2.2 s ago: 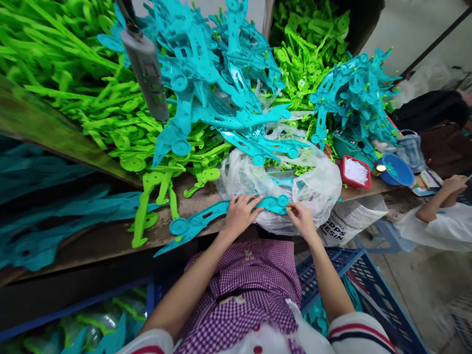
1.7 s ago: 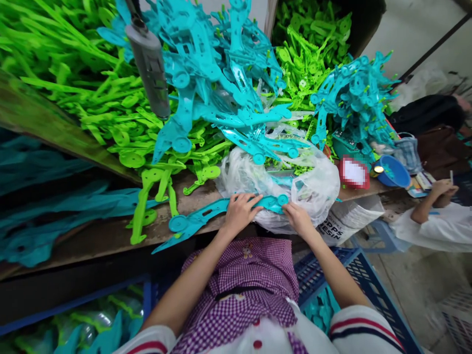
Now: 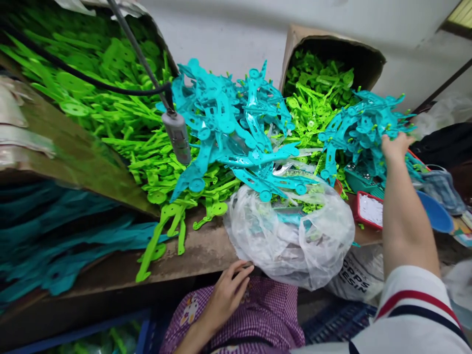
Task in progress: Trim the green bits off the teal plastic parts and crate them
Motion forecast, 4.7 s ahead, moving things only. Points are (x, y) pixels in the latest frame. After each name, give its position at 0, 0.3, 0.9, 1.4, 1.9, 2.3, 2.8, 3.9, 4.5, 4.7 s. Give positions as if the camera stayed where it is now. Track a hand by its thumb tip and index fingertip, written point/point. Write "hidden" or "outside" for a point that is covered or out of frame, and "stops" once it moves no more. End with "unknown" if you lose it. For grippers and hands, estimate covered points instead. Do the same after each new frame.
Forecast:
teal plastic part: (258, 157) (258, 157) (250, 148) (270, 244) (269, 244) (269, 247) (267, 250) (258, 252) (261, 250) (254, 251)
small green peg: hidden hidden hidden hidden hidden hidden (189, 263) hidden hidden (159, 296)
left hand: (244, 282)/(254, 268) (241, 276)/(250, 265) (218, 238)/(221, 229) (205, 252)/(199, 232) (208, 256)/(210, 247) (214, 263)/(214, 248) (206, 261)/(211, 247) (203, 262)/(206, 255) (206, 261)/(208, 255) (196, 264)/(197, 260)
right hand: (386, 135)/(400, 132) (278, 170)/(277, 162) (253, 157)/(247, 149) (265, 241)/(251, 232) (276, 206)/(277, 207) (274, 206)/(277, 206) (211, 250)/(216, 247) (209, 262)/(209, 264) (210, 264)/(208, 263) (229, 271)/(225, 252)

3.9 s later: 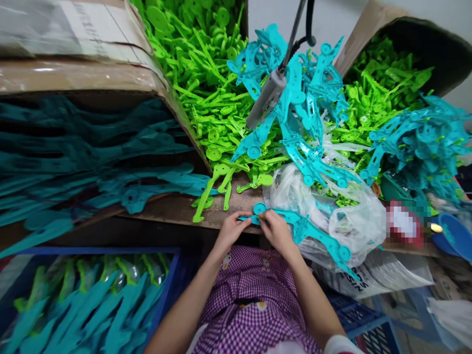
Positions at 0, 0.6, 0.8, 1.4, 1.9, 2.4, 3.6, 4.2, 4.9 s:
teal plastic part: (300, 225) (301, 225) (299, 223) (281, 210) (287, 216) (284, 215) stops
left hand: (253, 220)/(251, 215) (254, 220)/(251, 216) (247, 219)/(244, 216) (231, 218)/(229, 216) (271, 229)/(275, 224) (311, 227)/(317, 224) stops
right hand: (260, 221)/(259, 222) (258, 222)/(255, 222) (282, 232)/(283, 215) (349, 204)/(345, 201) (343, 200)/(343, 201) (332, 230)/(329, 226) (326, 230)/(324, 233) (329, 232)/(326, 229) (325, 234)/(329, 224)

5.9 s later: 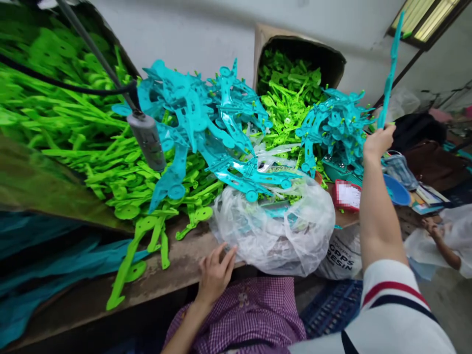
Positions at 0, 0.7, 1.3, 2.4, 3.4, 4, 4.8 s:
teal plastic part: (249, 178) (249, 178) (247, 182) (246, 251) (246, 245) (240, 251) (232, 256)
left hand: (232, 258)/(236, 247) (233, 255)/(237, 241) (211, 284)/(231, 275) (192, 261)/(189, 258) (191, 258)/(189, 252) (200, 258)/(156, 259) (209, 250)/(216, 246)
right hand: (386, 123)/(384, 126) (312, 130)/(316, 127) (237, 195)/(237, 180) (259, 218)/(255, 212) (266, 195)/(265, 195) (256, 210)/(257, 206) (236, 244)/(237, 238)

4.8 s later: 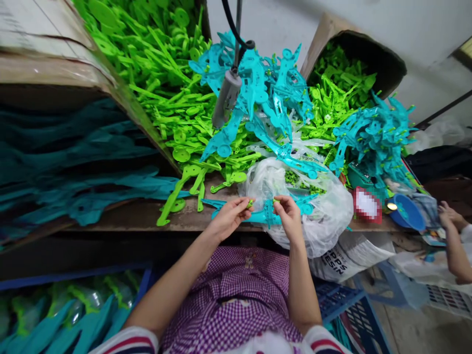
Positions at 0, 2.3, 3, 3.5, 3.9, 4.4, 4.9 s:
small green peg: (250, 204) hidden (282, 209) hidden hidden hidden hidden
right hand: (275, 204)/(274, 200) (245, 237)/(198, 258) (287, 214)/(285, 209) (315, 203)/(311, 200) (313, 200)/(308, 198) (310, 200)/(306, 198) (306, 202)/(302, 199)

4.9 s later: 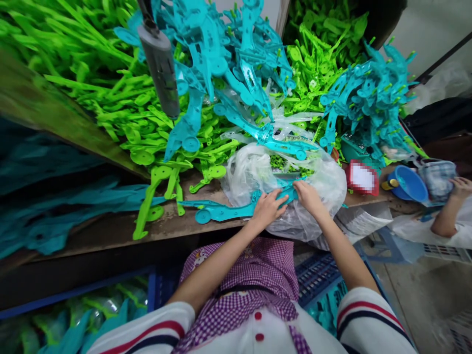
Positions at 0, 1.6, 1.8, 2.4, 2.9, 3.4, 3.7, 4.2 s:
teal plastic part: (252, 206) (401, 83) hidden hidden hidden hidden hidden hidden
teal plastic part: (265, 136) (265, 136) (265, 136) (268, 135) (283, 183) (255, 218) (264, 221) (252, 222)
left hand: (286, 206)/(288, 197) (247, 238)/(258, 225) (245, 230)/(256, 219) (214, 221)/(220, 210) (231, 182)/(229, 175) (216, 212)/(193, 210) (209, 212)/(204, 207) (202, 209)/(201, 205)
right hand: (295, 188)/(290, 185) (430, 70)/(412, 98) (414, 72)/(420, 89) (270, 148)/(271, 140) (299, 194)/(292, 187) (278, 202)/(274, 192) (274, 165)/(276, 165) (231, 191)/(227, 186)

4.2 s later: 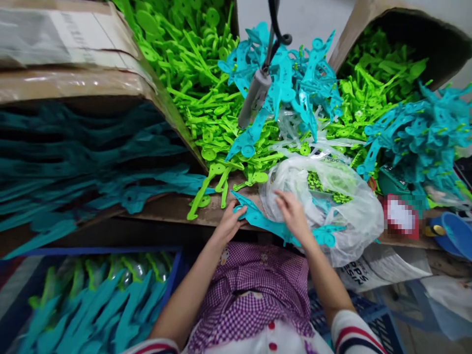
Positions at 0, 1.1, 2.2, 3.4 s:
teal plastic part: (284, 230) (282, 228) (281, 215) (281, 216)
left hand: (249, 207)/(245, 202) (244, 209)/(239, 202) (300, 235)/(308, 228) (302, 233)/(308, 227)
right hand: (279, 197)/(274, 191) (237, 206)/(235, 207) (328, 189)/(325, 188) (324, 220)/(322, 220)

